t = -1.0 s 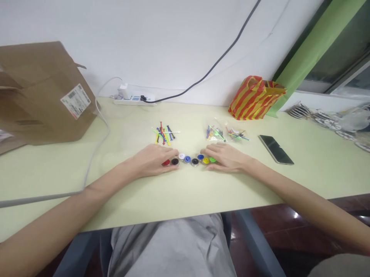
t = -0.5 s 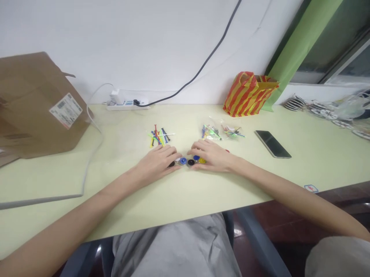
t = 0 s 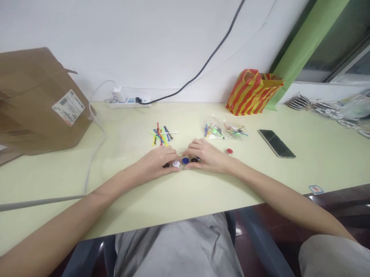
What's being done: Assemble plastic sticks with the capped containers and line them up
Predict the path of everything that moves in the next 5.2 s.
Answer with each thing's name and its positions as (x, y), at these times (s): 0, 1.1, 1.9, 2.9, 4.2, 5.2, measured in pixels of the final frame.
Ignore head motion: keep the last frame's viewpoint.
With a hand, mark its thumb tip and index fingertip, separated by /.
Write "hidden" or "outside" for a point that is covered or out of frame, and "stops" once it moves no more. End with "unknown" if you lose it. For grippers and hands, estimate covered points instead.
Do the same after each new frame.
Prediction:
blue-capped container: (186, 160) hidden hidden hidden hidden (174, 156)
black-capped container: (194, 160) (194, 161) (192, 160) (186, 159) hidden (181, 158)
green-capped container: hidden (216, 152) hidden (214, 155) (206, 159) (204, 157)
left hand: (181, 169)/(182, 164) (184, 171)/(193, 162) (183, 171)/(197, 158) (179, 169)/(192, 155) (196, 179)/(208, 165) (155, 139)/(161, 137)
right hand: (186, 168)/(185, 160) (211, 159)/(212, 157) (207, 163)/(205, 156) (216, 158)/(215, 156) (211, 160)/(209, 159) (214, 151)/(211, 145)

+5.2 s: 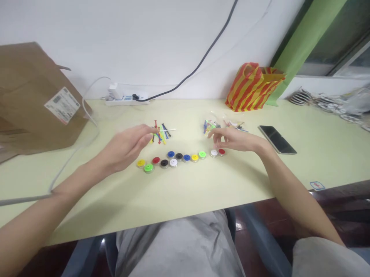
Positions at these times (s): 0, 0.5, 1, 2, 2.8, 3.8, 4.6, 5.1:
yellow-capped container: (141, 163) hidden hidden hidden hidden hidden (127, 167) (127, 168)
green-capped container: (149, 168) (148, 167) (148, 168) hidden (151, 166) (140, 166) stops
red-capped container: (156, 161) (156, 161) (156, 163) hidden hidden (148, 161) stops
black-capped container: (165, 163) (165, 163) (165, 163) (161, 163) (158, 164) stops
blue-capped container: (171, 154) (171, 155) (170, 157) (167, 161) stops
left hand: (152, 137)/(158, 135) (164, 169)/(157, 164) (166, 172)/(158, 165) (178, 168)/(172, 163) (169, 174)/(167, 164) (153, 167)/(159, 164) (141, 163)/(150, 152) (139, 134)/(149, 125)
right hand: (213, 148)/(210, 142) (164, 176)/(167, 151) (165, 177)/(168, 160) (174, 170)/(174, 157) (174, 169)/(176, 162) (175, 168)/(171, 147) (186, 148)/(187, 151) (206, 136)/(204, 123)

